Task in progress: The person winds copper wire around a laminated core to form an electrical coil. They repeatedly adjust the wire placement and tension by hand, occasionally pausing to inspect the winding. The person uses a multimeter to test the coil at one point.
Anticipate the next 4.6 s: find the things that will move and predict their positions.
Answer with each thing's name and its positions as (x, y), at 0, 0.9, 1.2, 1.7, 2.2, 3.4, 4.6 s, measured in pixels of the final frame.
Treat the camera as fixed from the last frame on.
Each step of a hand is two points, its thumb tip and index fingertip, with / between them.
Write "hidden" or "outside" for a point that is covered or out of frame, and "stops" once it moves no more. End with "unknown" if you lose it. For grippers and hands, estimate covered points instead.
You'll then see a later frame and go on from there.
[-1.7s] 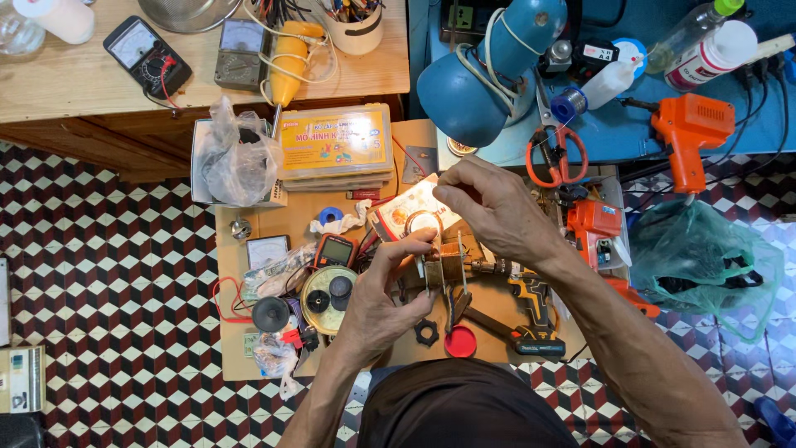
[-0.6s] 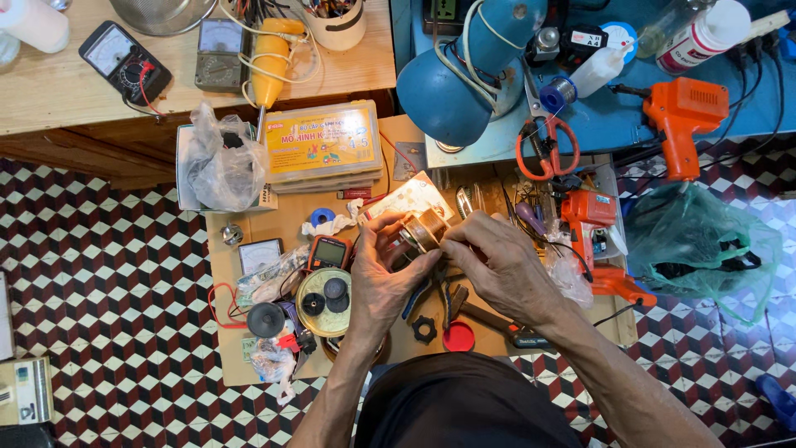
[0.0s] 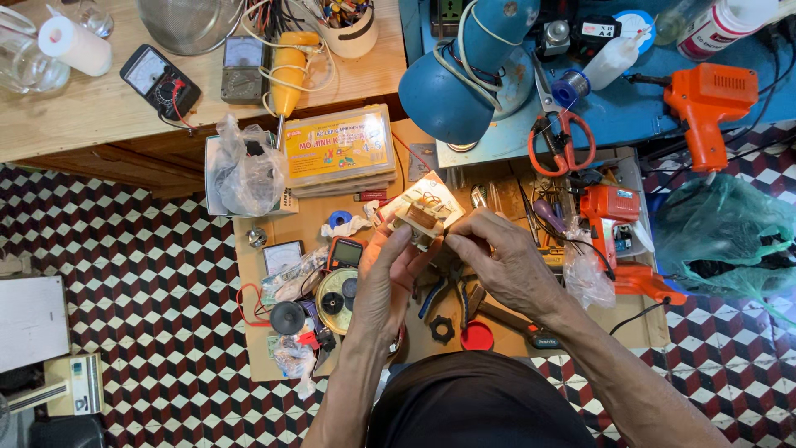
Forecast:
plastic bobbin with copper coil: (418, 227) (441, 224) (456, 260) (459, 267) (454, 268) (440, 264) (428, 245)
white-topped copper wire spool: (447, 231) (447, 231) (447, 231) (447, 231) (447, 231) (447, 231) (458, 213)
left hand: (402, 233)/(407, 209) (409, 217)/(445, 213) (435, 266)/(441, 229) (453, 297)/(448, 247) (457, 298)/(441, 248) (450, 271)/(428, 247) (413, 239)/(423, 222)
right hand: (453, 245)/(453, 240) (476, 211)/(478, 209) (461, 218)/(465, 213) (459, 222)/(466, 222) (461, 236)/(465, 235) (427, 220)/(434, 217) (451, 231)/(464, 178)

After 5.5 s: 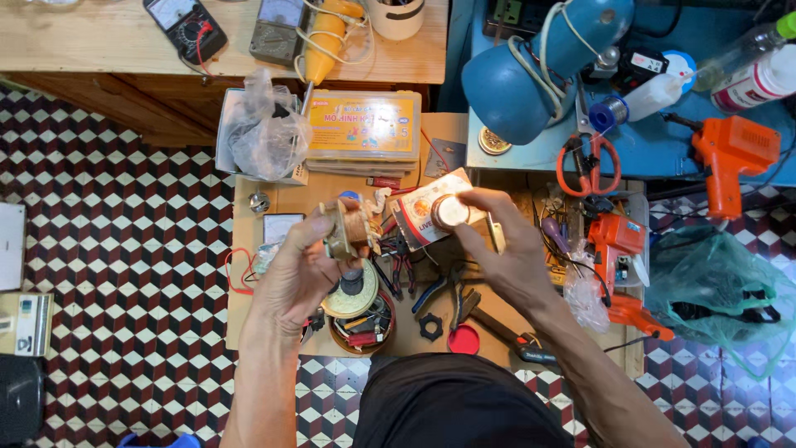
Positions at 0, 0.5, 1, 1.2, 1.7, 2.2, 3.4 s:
plastic bobbin with copper coil: (350, 229) (409, 269) (440, 338) (464, 374) (401, 366) (267, 325) (386, 324)
left hand: (324, 219)/(351, 205) (389, 259)/(405, 240) (426, 327)/(443, 307) (446, 366)/(463, 341) (377, 363)/(404, 333) (222, 333)/(254, 285) (396, 358)/(377, 277)
right hand: (460, 231)/(466, 197) (503, 324)/(481, 273) (452, 315)/(442, 259) (460, 268)/(458, 261) (447, 171)/(439, 164) (442, 238)/(454, 191) (414, 335)/(413, 318)

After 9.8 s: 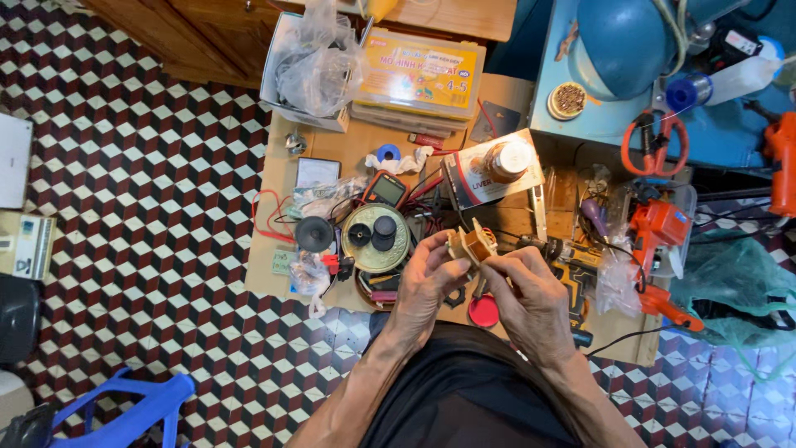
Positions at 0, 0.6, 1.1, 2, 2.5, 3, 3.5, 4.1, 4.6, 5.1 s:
plastic bobbin with copper coil: (474, 246) (507, 213) (557, 143) (560, 157) (564, 158) (466, 192) (375, 256) stops
left hand: (461, 262)/(452, 231) (476, 225)/(468, 194) (524, 174)/(511, 124) (507, 187)/(517, 137) (512, 182)/(513, 140) (420, 215)/(426, 187) (389, 251)/(392, 244) (399, 245)/(402, 241) (394, 243)/(387, 243) (368, 244)/(382, 252)
right hand: (485, 269)/(487, 257) (507, 240)/(507, 233) (559, 156)/(550, 151) (550, 152)/(539, 153) (555, 154)/(546, 150) (488, 216)/(486, 210) (427, 267)/(420, 243) (451, 298)/(449, 278) (439, 294)/(437, 275) (441, 291)/(437, 273)

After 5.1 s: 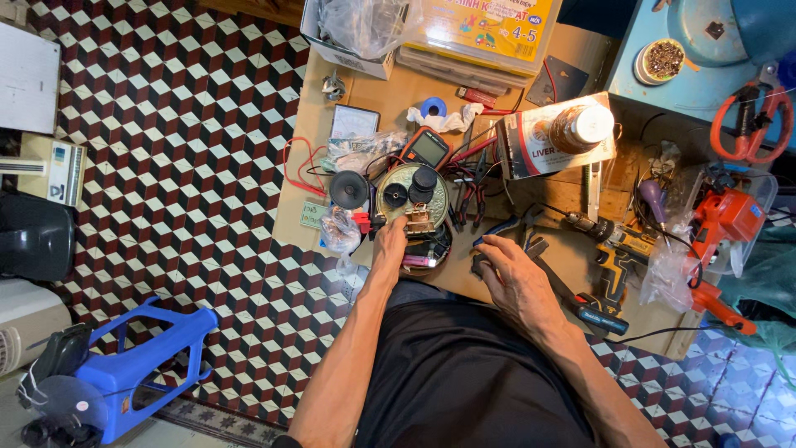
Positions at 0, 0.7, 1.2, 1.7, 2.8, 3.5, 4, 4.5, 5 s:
plastic bobbin with copper coil: (417, 223) (434, 227) (434, 227) (434, 227) (434, 227) (411, 208) (414, 207) (529, 139) (607, 135)
left hand: (404, 209)/(416, 218) (400, 205)/(404, 200) unknown
right hand: (480, 268)/(478, 249) (492, 257)/(490, 236) unknown

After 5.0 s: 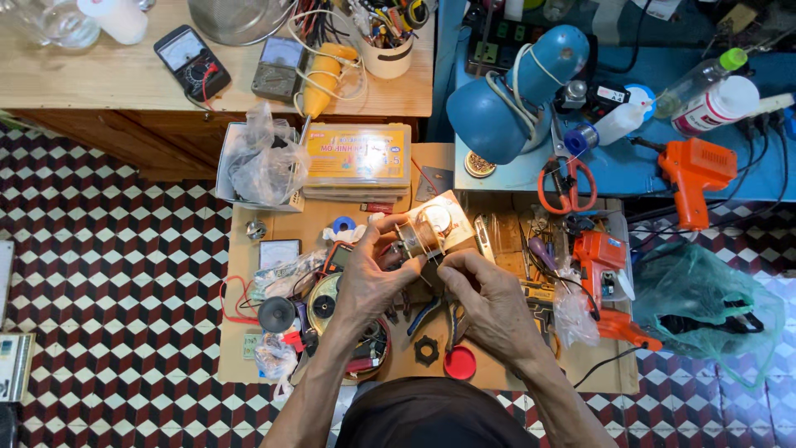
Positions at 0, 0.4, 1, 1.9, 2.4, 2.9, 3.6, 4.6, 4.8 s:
plastic bobbin with copper coil: (420, 236) (420, 230) (437, 281) (426, 263) (412, 233) (413, 250) (416, 250) (408, 236) (418, 252)
left hand: (421, 261)/(404, 218) (417, 254)/(397, 213) (433, 311)/(421, 258) (424, 295)/(412, 240) (413, 257)/(395, 216) (414, 274)/(400, 230) (412, 279)/(399, 233) (406, 257)/(392, 214) (412, 276)/(400, 230)
right hand: (444, 273)/(445, 273) (444, 263)/(438, 267) (439, 224)/(436, 227) (434, 226)/(432, 230) (438, 273)/(441, 271) (429, 241)/(433, 242) (435, 241)/(438, 246) (435, 262)/(440, 272) (426, 222)/(425, 230)

